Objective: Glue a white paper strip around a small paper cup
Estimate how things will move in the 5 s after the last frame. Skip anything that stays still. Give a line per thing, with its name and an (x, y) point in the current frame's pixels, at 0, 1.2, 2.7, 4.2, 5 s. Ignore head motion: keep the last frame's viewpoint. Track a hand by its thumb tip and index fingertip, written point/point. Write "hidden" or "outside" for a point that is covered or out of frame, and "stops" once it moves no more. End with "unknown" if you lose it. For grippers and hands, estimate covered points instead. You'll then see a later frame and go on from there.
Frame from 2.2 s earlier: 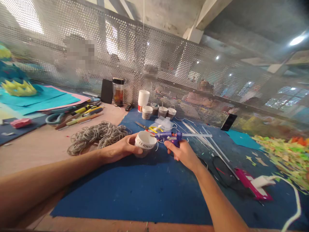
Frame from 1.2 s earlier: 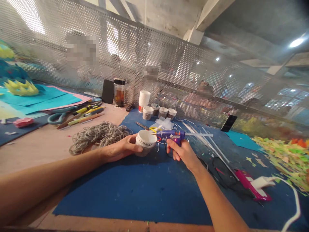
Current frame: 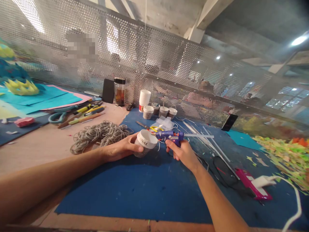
purple hot glue gun: (172, 137) (173, 137) (173, 138) (172, 136) (178, 133)
right hand: (167, 140)/(167, 148) (167, 141)/(170, 151) (168, 143)/(170, 153) (166, 140)/(168, 149) (172, 135)/(169, 144)

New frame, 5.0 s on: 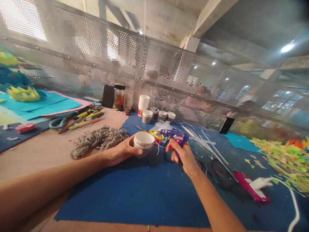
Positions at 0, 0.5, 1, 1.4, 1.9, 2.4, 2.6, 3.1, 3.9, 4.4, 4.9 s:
purple hot glue gun: (177, 137) (178, 137) (177, 138) (175, 138) (170, 132) (171, 134) stops

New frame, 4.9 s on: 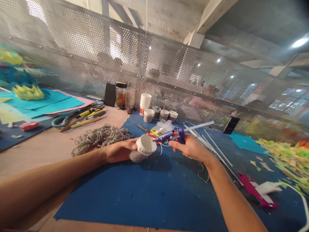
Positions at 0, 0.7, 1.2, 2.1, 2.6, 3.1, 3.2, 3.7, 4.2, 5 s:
small twine-wrapped paper cup with white lettered strip: (144, 148) (145, 148) (144, 148) (145, 148) (144, 147) (144, 146) (144, 147) (146, 143) (147, 139) (145, 143)
purple hot glue gun: (173, 135) (173, 136) (173, 136) (173, 136) (172, 136) (181, 126) (181, 125) (173, 134) (172, 136) (179, 133)
left hand: (136, 148)/(152, 142) (136, 148)/(151, 144) (137, 149)/(151, 143) (137, 150)/(152, 142) (138, 151)/(152, 141) (134, 148)/(151, 141) (134, 148)/(150, 141) (138, 141)/(151, 135) (141, 137)/(150, 132) (140, 146)/(151, 138)
right hand: (169, 142)/(174, 150) (169, 143)/(174, 150) (169, 143)/(175, 151) (169, 143)/(175, 151) (169, 144)/(174, 152) (174, 130)/(173, 142) (175, 129)/(173, 140) (166, 136)/(163, 145) (164, 139)/(159, 145) (171, 135)/(166, 144)

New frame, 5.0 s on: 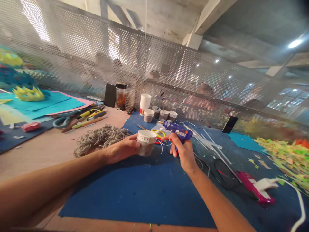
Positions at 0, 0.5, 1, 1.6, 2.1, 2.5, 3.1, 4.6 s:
purple hot glue gun: (179, 132) (175, 134) (173, 135) (172, 136) stops
right hand: (172, 134)/(166, 143) (169, 137)/(167, 148) (168, 139)/(167, 151) (168, 140)/(168, 152) (168, 142)/(170, 154) (168, 142)/(171, 154) (168, 143)/(172, 155) (168, 144)/(173, 155)

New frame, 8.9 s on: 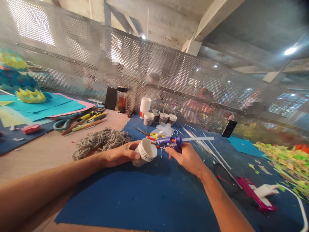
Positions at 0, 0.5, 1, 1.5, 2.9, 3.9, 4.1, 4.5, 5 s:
small twine-wrapped paper cup with white lettered strip: (146, 152) (145, 150) (144, 149) (141, 149) (144, 149) (141, 143) stops
purple hot glue gun: (170, 142) (170, 144) (175, 138) (170, 140) (169, 142) (173, 141) (170, 142) (167, 144) (167, 145)
left hand: (140, 158)/(152, 145) (140, 157)/(151, 145) (140, 157)/(151, 145) (141, 160)/(156, 147) (146, 163)/(149, 141) (148, 155)/(144, 138) (148, 156)/(145, 139) (147, 157)/(145, 140) (146, 154)/(144, 138)
right hand: (166, 149)/(171, 159) (167, 151)/(173, 162) (168, 141)/(165, 152) (164, 143)/(161, 151) (165, 143)/(161, 150) (166, 144)/(167, 157) (163, 147)/(163, 153) (162, 148)/(161, 149) (162, 150)/(162, 150)

